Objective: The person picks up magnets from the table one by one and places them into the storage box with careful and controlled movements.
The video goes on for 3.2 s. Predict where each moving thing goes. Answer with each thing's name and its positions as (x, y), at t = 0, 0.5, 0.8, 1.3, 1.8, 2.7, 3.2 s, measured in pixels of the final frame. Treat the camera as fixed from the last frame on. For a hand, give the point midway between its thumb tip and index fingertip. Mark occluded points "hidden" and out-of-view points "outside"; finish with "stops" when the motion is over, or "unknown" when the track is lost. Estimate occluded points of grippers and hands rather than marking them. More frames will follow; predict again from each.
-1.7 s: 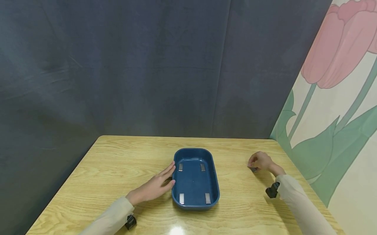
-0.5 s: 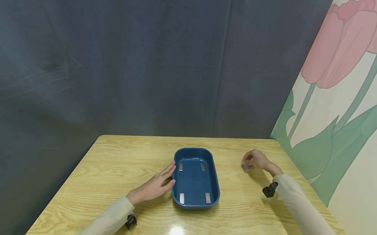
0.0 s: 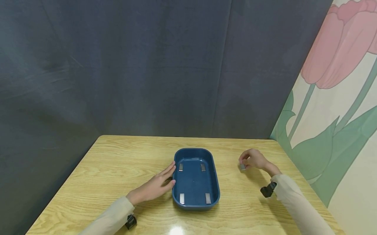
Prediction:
small flat rectangular silver magnet: (242, 166) (239, 165) (236, 165) (232, 163) (228, 161) (221, 161) (216, 163)
right hand: (245, 162) (242, 161) (238, 160) (235, 158) (231, 157) (224, 158) (220, 160)

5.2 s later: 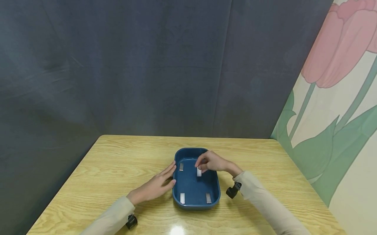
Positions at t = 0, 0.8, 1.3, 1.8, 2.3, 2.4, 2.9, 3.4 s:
small flat rectangular silver magnet: (199, 172) (195, 177) stops
right hand: (202, 167) (198, 172) stops

